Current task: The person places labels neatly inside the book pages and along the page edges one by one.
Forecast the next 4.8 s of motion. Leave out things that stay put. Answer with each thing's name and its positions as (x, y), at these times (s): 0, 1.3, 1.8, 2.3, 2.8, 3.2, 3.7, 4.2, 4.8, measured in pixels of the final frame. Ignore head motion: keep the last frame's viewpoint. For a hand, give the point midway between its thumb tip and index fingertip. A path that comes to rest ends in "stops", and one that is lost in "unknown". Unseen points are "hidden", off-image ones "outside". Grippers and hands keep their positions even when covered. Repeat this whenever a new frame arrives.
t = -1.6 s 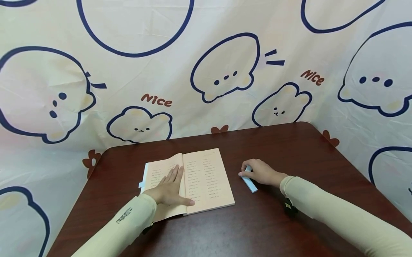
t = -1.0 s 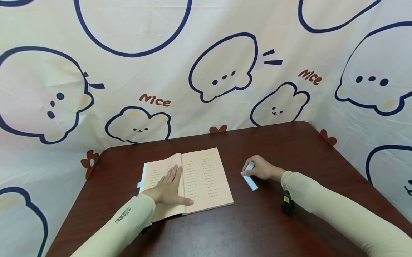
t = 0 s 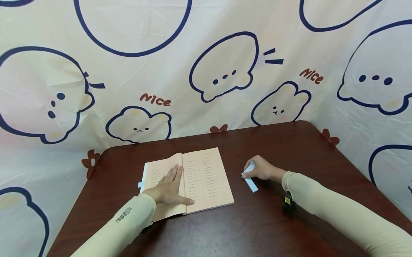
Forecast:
single light blue label strip: (249, 168) (248, 169) (249, 168) (249, 165) (249, 162) (250, 162) (245, 161) (245, 168) (245, 167)
right hand: (239, 175) (238, 175) (239, 173) (239, 169) (239, 165) (239, 166) (238, 157) (237, 164) (237, 165)

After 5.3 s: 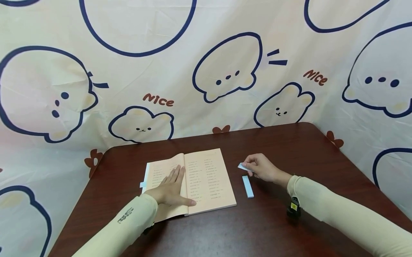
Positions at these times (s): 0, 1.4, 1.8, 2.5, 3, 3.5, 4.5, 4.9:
single light blue label strip: (244, 168) (234, 162) (231, 163) (225, 165) (219, 165) (215, 165) stops
right hand: (239, 167) (232, 164) (228, 164) (222, 166) (216, 165) (212, 165) stops

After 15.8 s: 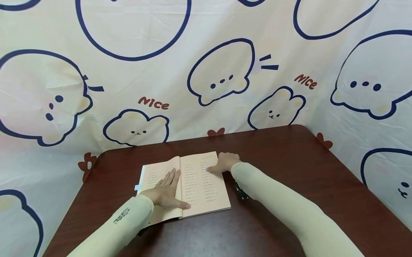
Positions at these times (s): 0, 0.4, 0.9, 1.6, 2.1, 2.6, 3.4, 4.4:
right hand: (209, 167) (210, 165) (210, 165) (216, 165) (218, 161) (221, 160) (223, 160) (233, 169)

